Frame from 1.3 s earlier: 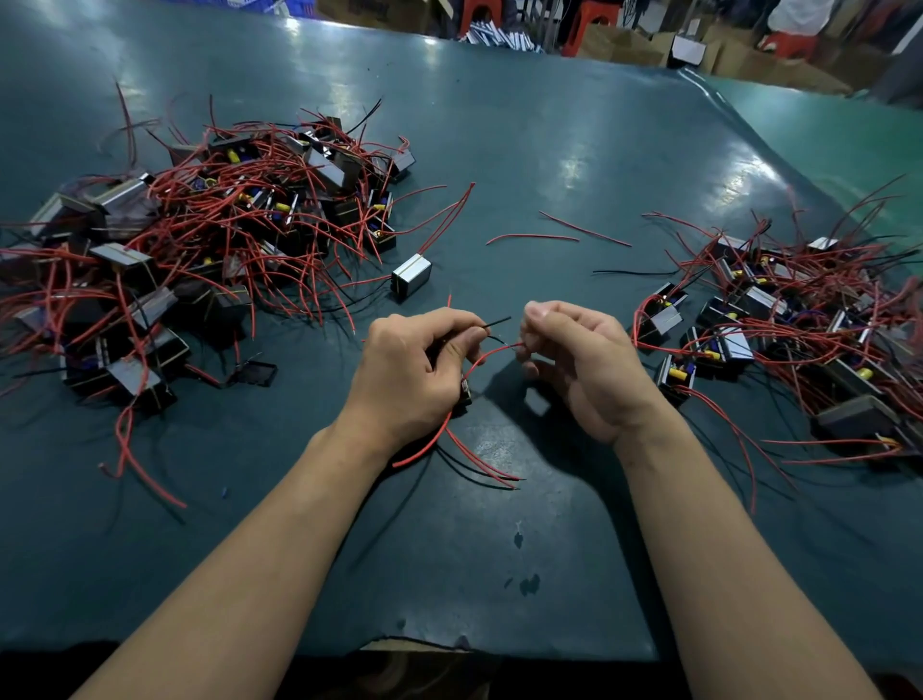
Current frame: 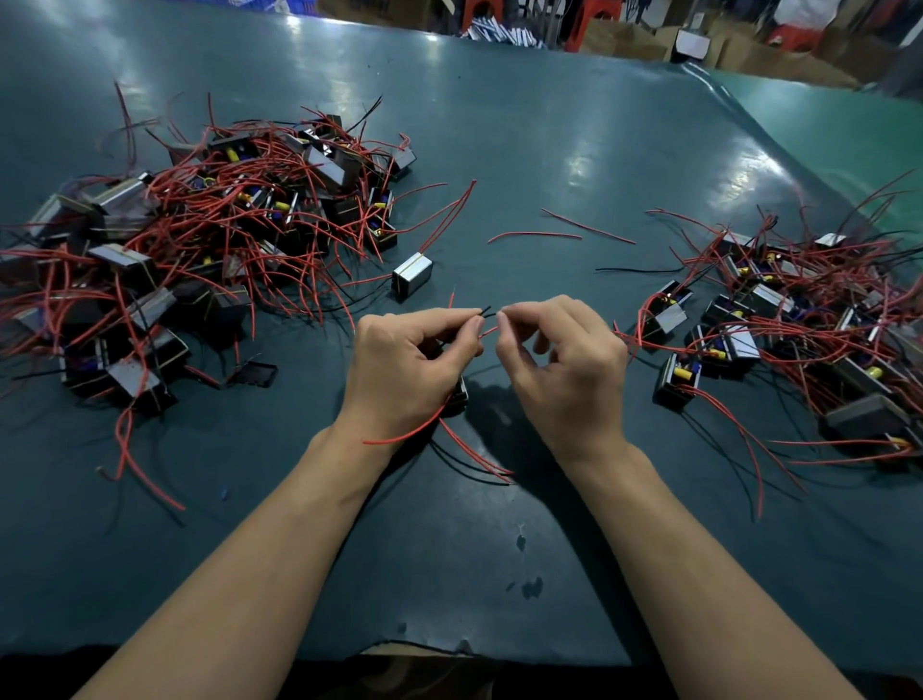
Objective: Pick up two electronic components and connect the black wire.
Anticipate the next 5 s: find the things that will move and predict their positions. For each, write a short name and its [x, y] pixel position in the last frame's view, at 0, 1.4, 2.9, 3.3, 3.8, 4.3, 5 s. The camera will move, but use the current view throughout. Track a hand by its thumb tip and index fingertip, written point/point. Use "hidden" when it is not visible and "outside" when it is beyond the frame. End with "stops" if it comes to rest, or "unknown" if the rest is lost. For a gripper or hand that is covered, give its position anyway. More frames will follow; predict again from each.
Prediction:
black electronic module with red and black wires: [456, 395] [448, 407] [455, 401] [457, 395] [448, 397] [447, 415] [436, 419]
black electronic module with red and black wires: [433, 349] [432, 355] [435, 352] [421, 379] [423, 379] hidden hidden
left hand: [474, 317]/[482, 313] [476, 325]/[483, 325] [479, 324]/[486, 326] [395, 274]/[380, 352] [456, 321]/[458, 319] [482, 343]/[494, 330] [474, 334]/[479, 311]
right hand: [510, 310]/[511, 321] [509, 329]/[507, 318] [492, 330]/[493, 341] [510, 326]/[513, 340] [513, 313]/[507, 322] [492, 318]/[489, 305] [494, 316]/[492, 319]

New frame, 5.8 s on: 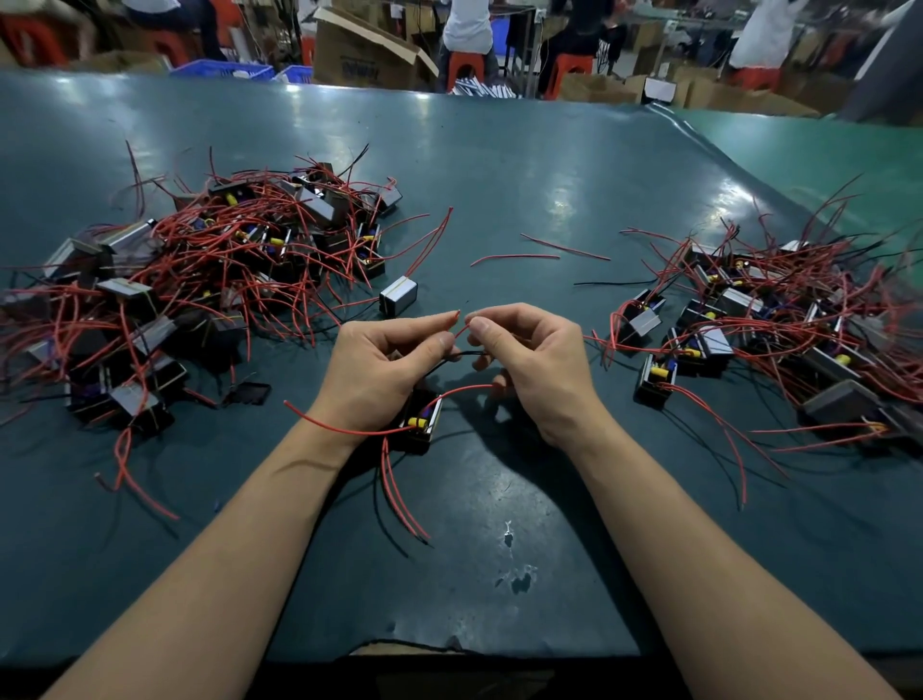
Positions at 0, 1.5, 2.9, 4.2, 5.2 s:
black electronic module with red and black wires: [420, 421] [417, 435] [422, 430] [422, 434] [433, 394]
left hand: [448, 340]/[452, 308] [452, 348]/[462, 345] [458, 338]/[465, 338] [462, 344]/[470, 344] [260, 281]/[338, 288]
right hand: [472, 320]/[470, 320] [480, 333]/[478, 334] [474, 334]/[470, 335] [473, 327]/[478, 359] [392, 411]/[407, 357]

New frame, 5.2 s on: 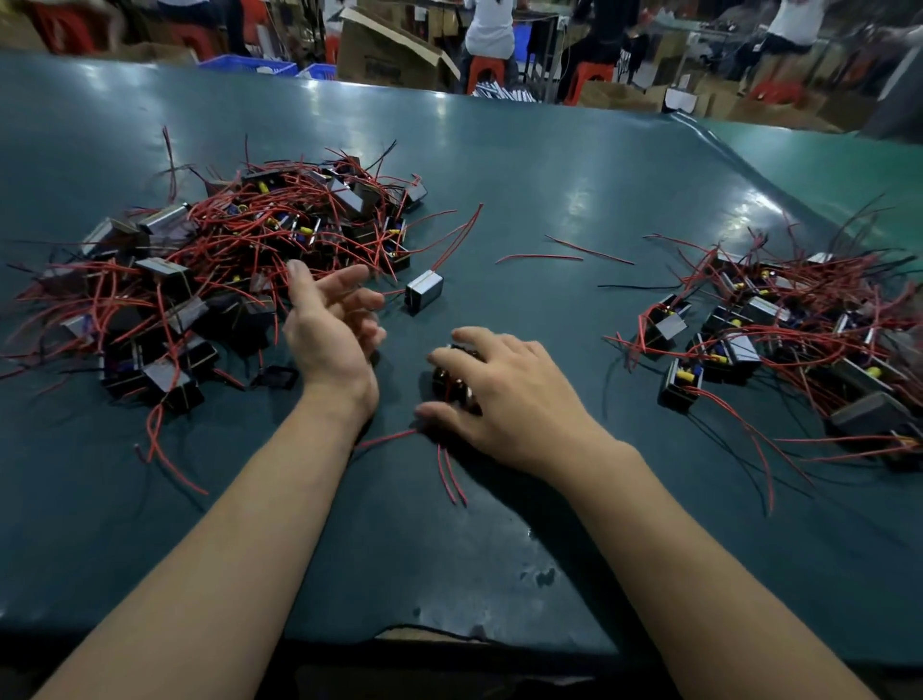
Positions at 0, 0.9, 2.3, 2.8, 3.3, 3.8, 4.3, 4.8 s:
black and silver module with wires: [423, 290] [429, 284] [504, 343] [506, 356] [514, 354] [521, 374] [531, 385] [534, 399]
black module with yellow capacitor and wires: hidden hidden hidden hidden [411, 308] [440, 355] [454, 361] [470, 356]
left hand: [295, 265]/[370, 276] [422, 288]/[427, 290] [347, 308]/[316, 278] [334, 305]/[287, 297] [392, 329]/[413, 300] [463, 347]/[452, 325] [462, 337]/[454, 328] [473, 327]/[466, 324]
right hand: [419, 401]/[434, 349] [506, 309]/[506, 306] [554, 344]/[515, 327] [536, 343]/[509, 339] [499, 351]/[503, 338] [514, 339]/[521, 335] [517, 336]/[536, 295] [516, 343]/[514, 323]

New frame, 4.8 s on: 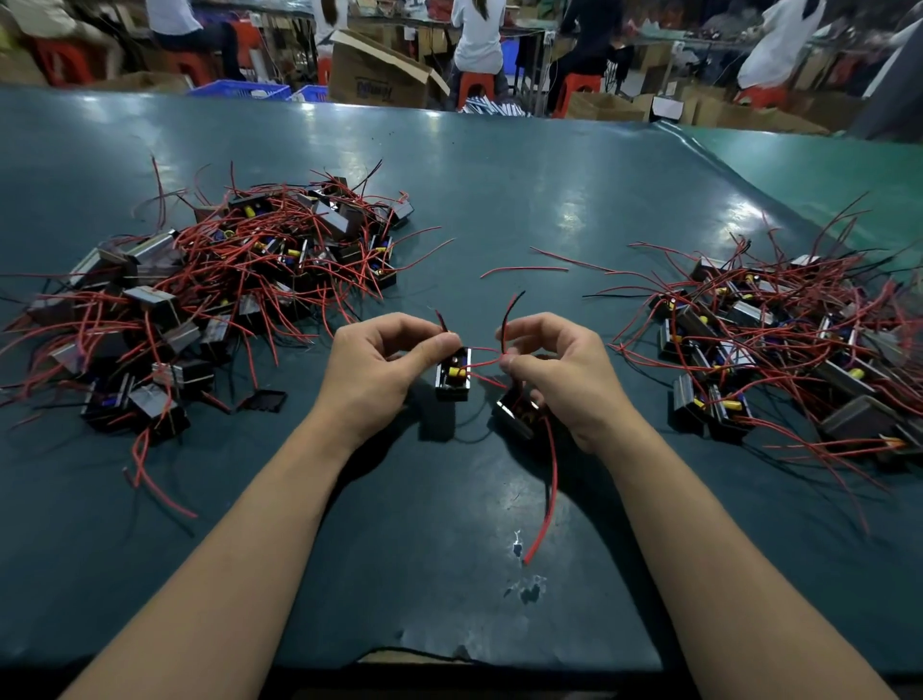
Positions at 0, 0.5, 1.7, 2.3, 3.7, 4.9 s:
black and silver module with wires: [519, 413] [522, 425] [504, 454] [515, 451] [508, 487] [504, 481]
black module with yellow capacitor and wires: [453, 372] [462, 392] [458, 387] [454, 388] [457, 413] [458, 408]
left hand: [455, 343]/[448, 341] [471, 360]/[453, 369] [481, 351]/[472, 346] [479, 350]/[466, 344] [491, 371]/[484, 365] [490, 369]/[480, 366]
right hand: [499, 357]/[496, 338] [491, 354]/[505, 350] [477, 358]/[495, 363] [496, 353]/[508, 322] [500, 359]/[492, 362] [488, 349]/[487, 350]

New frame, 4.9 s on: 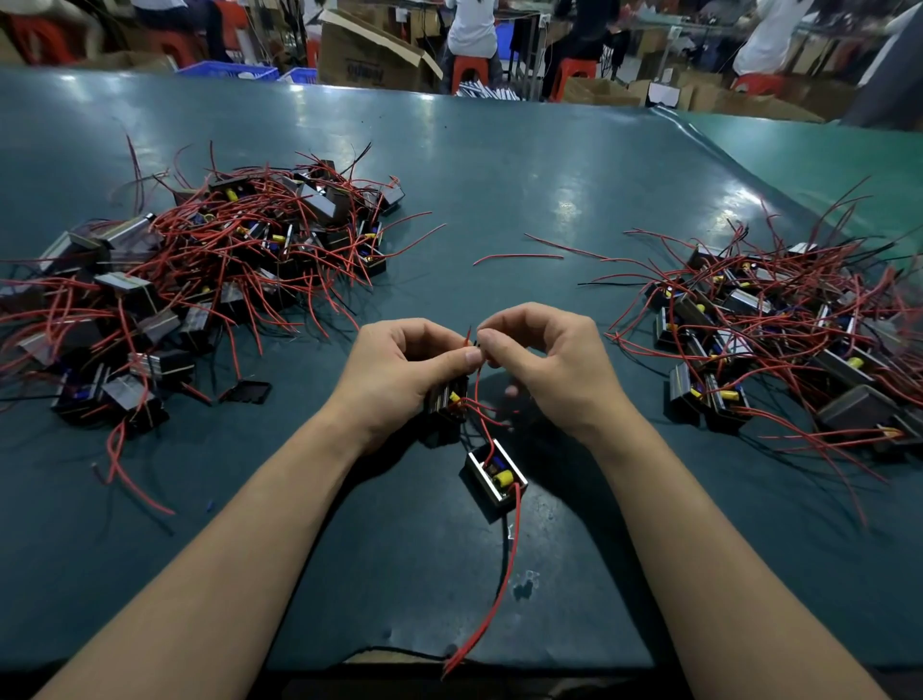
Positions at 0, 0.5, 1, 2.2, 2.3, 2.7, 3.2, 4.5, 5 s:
black and silver module with wires: [496, 473] [500, 476] [497, 458] [504, 471] [504, 471] [499, 468] [498, 475] [466, 467] [467, 466]
black module with yellow capacitor and wires: [448, 398] [461, 393] [464, 380] [461, 386] [459, 388] [456, 387] hidden [433, 369] [435, 371]
left hand: [481, 358]/[471, 355] [466, 349]/[445, 306] [469, 348]/[476, 354] [471, 349]/[477, 336] [472, 351]/[475, 344] [461, 354]/[468, 358] [463, 356]/[471, 361] [457, 348]/[466, 346] [459, 348]/[469, 344]

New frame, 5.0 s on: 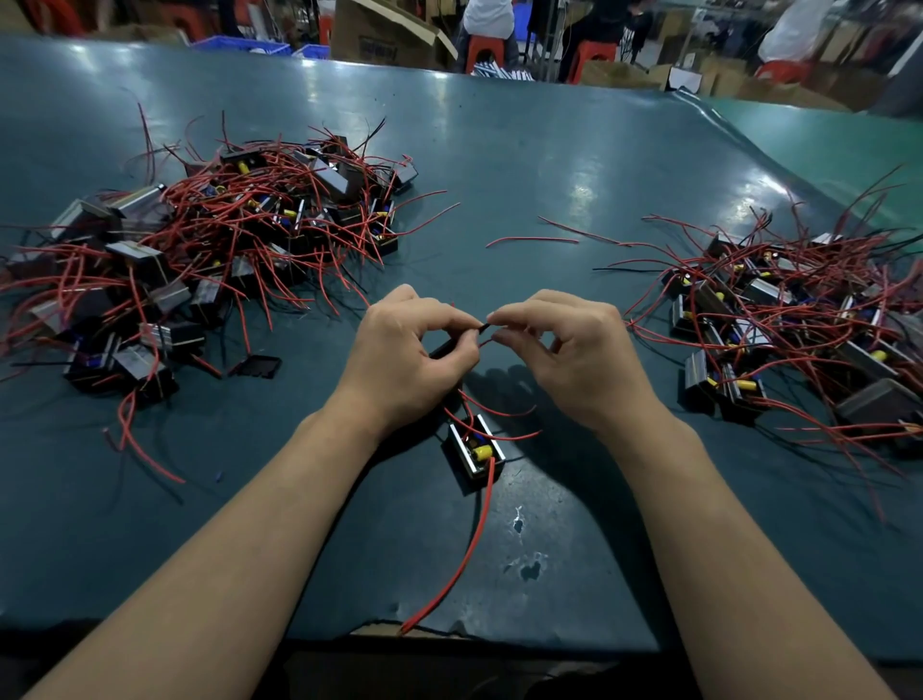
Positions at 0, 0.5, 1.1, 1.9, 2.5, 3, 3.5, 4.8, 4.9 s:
black and silver module with wires: [476, 447] [467, 457] [467, 457] [468, 428] [468, 446] [468, 437] [461, 436] [446, 441] [445, 443]
left hand: [471, 328]/[482, 324] [475, 339]/[489, 330] [485, 344]/[495, 341] [467, 327]/[476, 314] [477, 332]/[484, 320] [480, 327]/[478, 319] [479, 328]/[485, 315] [470, 341]/[483, 335] [477, 342]/[488, 335]
right hand: [497, 328]/[493, 316] [499, 327]/[499, 325] [500, 318]/[521, 359] [498, 326]/[509, 337] [490, 323]/[498, 320] [487, 320]/[488, 320] [494, 316]/[492, 320] [488, 332]/[481, 319] [490, 329]/[485, 322]

